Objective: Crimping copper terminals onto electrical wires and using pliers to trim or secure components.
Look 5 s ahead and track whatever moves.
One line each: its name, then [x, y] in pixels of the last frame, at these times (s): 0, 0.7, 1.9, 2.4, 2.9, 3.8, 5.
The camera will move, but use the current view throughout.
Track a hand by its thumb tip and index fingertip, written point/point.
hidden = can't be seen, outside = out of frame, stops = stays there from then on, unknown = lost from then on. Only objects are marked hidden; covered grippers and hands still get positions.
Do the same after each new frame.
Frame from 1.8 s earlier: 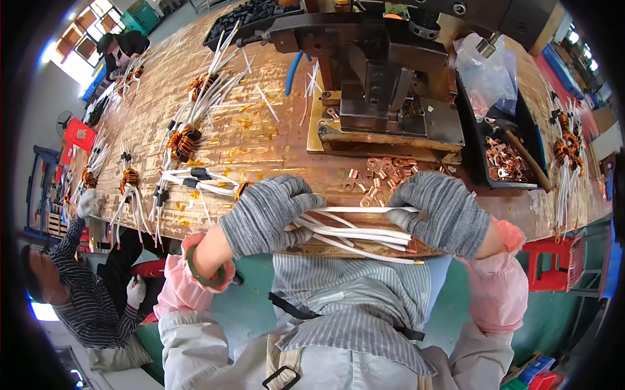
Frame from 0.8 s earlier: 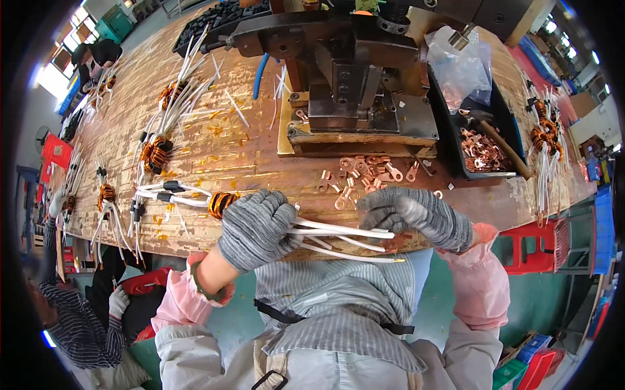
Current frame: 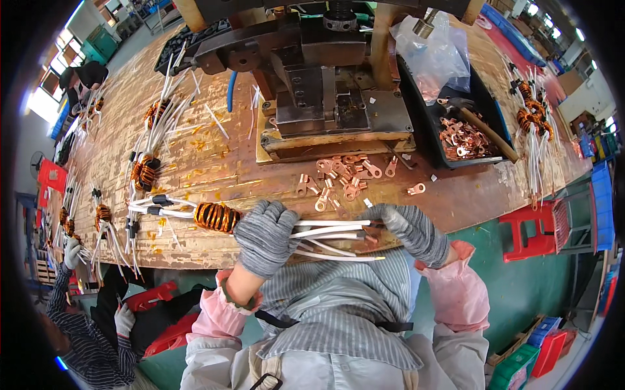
left hand: [297, 231]/[292, 216] [304, 229]/[290, 227] [277, 207]/[267, 197] [279, 199]/[269, 198] [281, 203]/[276, 198] [331, 247]/[345, 228] [349, 233]/[358, 216]
right hand: [380, 216]/[365, 219] [365, 254]/[377, 248] [334, 256]/[333, 254] [349, 264]/[341, 251] [354, 207]/[354, 168] [356, 230]/[353, 251] [384, 179]/[379, 179]

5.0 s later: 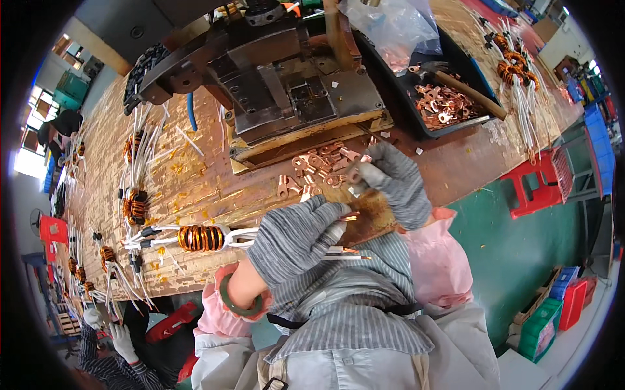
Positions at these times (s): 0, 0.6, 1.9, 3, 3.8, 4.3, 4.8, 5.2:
copper coil with white wire leads: [202, 238] [205, 238] [204, 238] [200, 240] [202, 232] [150, 213] [142, 187] [141, 175]
copper ring terminal: [353, 177] [372, 216] [370, 216] [353, 214] [353, 211] [313, 149] [297, 114] [293, 103]
left hand: [336, 229]/[342, 209] [339, 225]/[343, 212] [344, 225]/[343, 217] [312, 232]/[309, 197] [217, 246]/[192, 221] [167, 233]/[142, 204] [159, 211]/[135, 190] [152, 202]/[132, 180]
right hand: [363, 165]/[358, 165] [372, 224]/[366, 210] [369, 226]/[365, 209] [360, 217]/[354, 207] [362, 213]/[358, 205] [332, 148]/[322, 135] [316, 111]/[310, 104] [306, 99]/[300, 94]

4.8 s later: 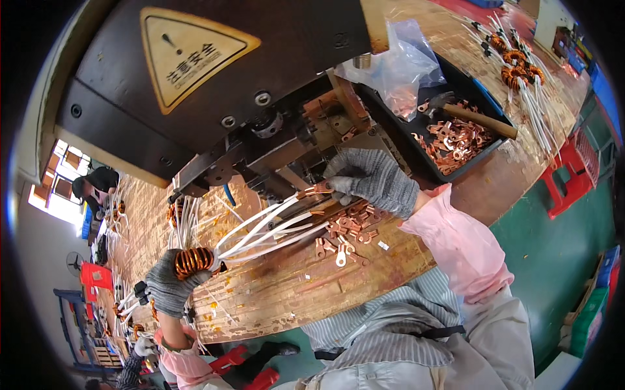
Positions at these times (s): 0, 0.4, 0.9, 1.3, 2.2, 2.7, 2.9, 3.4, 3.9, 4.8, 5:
copper coil with white wire leads: [194, 261] [193, 253] [193, 254] [192, 255] [191, 258] [202, 297] [224, 299] [238, 292] [241, 281] [244, 282] [250, 278]
copper ring terminal: [319, 189] [314, 179] [312, 177] [311, 176] [311, 175] [318, 199] [321, 211] [332, 250] [372, 257] [385, 300] [388, 294]
left hand: [210, 276]/[185, 259] [203, 269]/[182, 250] [203, 272]/[183, 252] [204, 271]/[183, 254] [205, 273]/[183, 256] [219, 302]/[191, 283] [242, 298]/[218, 280] [285, 281]/[266, 259] [296, 273]/[281, 265] [319, 284]/[316, 271] [344, 268]/[343, 250]
right hand: [336, 184]/[329, 177] [325, 174]/[319, 169] [322, 173]/[319, 166] [322, 174]/[319, 167] [384, 167]/[380, 159] [332, 267]/[333, 254] [346, 292]/[350, 284] [301, 283]/[317, 268] [346, 274]/[346, 273] [365, 254]/[377, 271] [364, 258]/[369, 253]

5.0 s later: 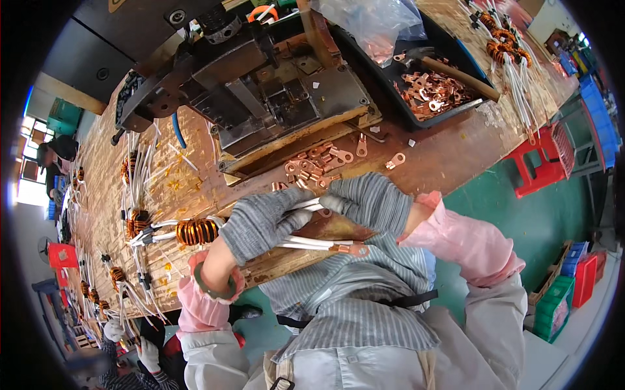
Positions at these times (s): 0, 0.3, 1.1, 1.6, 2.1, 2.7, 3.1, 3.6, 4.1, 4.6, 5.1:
copper coil with white wire leads: [197, 232] [194, 232] [194, 233] [195, 233] [194, 233] [194, 241] [197, 239] [187, 226] stops
copper ring terminal: [353, 250] [350, 241] [349, 233] [348, 228] [348, 228] [352, 244] [349, 235] [342, 223] stops
copper ring terminal: hidden hidden [346, 166] [350, 171] [346, 174] hidden hidden hidden [351, 192] [339, 191] [341, 189]
left hand: [302, 219]/[301, 198] [295, 208]/[297, 193] [321, 197]/[321, 184] [320, 198]/[319, 178] [322, 198]/[320, 180] [313, 207]/[311, 183] [312, 205]/[309, 200] [310, 214]/[324, 202] [313, 206]/[323, 196] [314, 198]/[319, 191] [316, 199]/[322, 191]
right hand: [325, 207]/[331, 203] [354, 171]/[353, 156] [355, 173]/[352, 164] [358, 170]/[353, 163] [356, 170]/[353, 168] [326, 195]/[320, 179] [325, 190]/[325, 212] [320, 198]/[328, 199] [355, 189]/[356, 176] [342, 200]/[343, 182] [345, 199]/[343, 177]

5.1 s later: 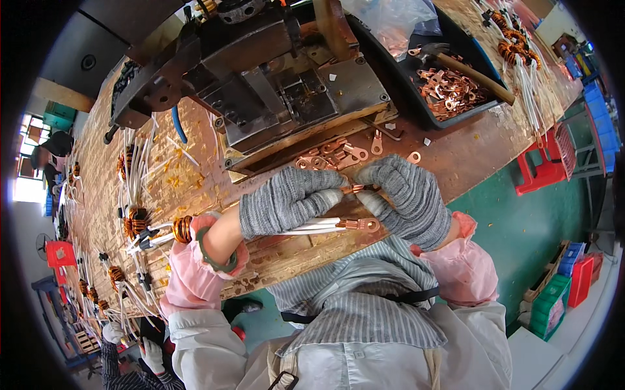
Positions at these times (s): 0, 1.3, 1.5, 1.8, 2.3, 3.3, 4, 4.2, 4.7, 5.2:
copper ring terminal: [362, 225] [364, 226] [364, 226] [365, 226] [365, 225] [363, 227] [353, 227] [351, 227] [348, 221] [340, 202]
copper ring terminal: [360, 188] [366, 190] [367, 188] [367, 190] [367, 189] [371, 191] [341, 201] [339, 202] [338, 193] [339, 188]
left hand: [335, 199]/[338, 189] [344, 201]/[347, 198] [344, 203]/[347, 202] [345, 201]/[348, 200] [344, 200]/[348, 197] [347, 203]/[336, 204] [327, 203]/[326, 206] [326, 204]/[324, 200] [245, 222]/[222, 192] [215, 236]/[189, 206]
right hand: [364, 199]/[363, 176] [370, 199]/[367, 181] [371, 198]/[364, 183] [373, 199]/[367, 183] [373, 198]/[368, 181] [366, 206]/[362, 192] [351, 201]/[342, 194] [346, 200]/[339, 194] [342, 191]/[335, 186] [343, 188]/[336, 180]

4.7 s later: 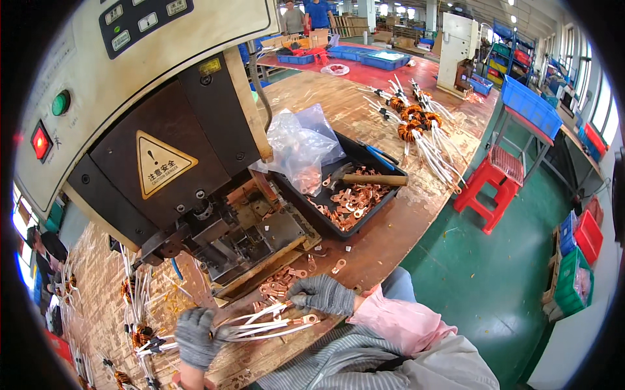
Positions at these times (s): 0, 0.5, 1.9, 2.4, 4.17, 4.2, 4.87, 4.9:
copper coil with white wire leads: [200, 335] [196, 333] [165, 334] [162, 338] [201, 333] stops
copper ring terminal: [306, 320] [303, 311] [298, 303] [287, 310] [317, 313] [314, 313] [310, 321] [311, 319]
copper ring terminal: [292, 302] [292, 299] [279, 289] [275, 296] [292, 306] [292, 306] [285, 304] [285, 304]
left hand: [231, 330]/[212, 311] [211, 345]/[188, 326] [181, 352]/[150, 331] [178, 355]/[148, 329] [212, 330]/[198, 313] [217, 330]/[204, 311] [262, 336]/[254, 326] [261, 335]/[253, 325]
right hand: [294, 300]/[289, 298] [294, 298]/[290, 294] [290, 282]/[280, 279] [283, 290]/[274, 285] [296, 303]/[293, 301] [296, 303]/[293, 300] [288, 301]/[283, 298] [288, 301]/[283, 298]

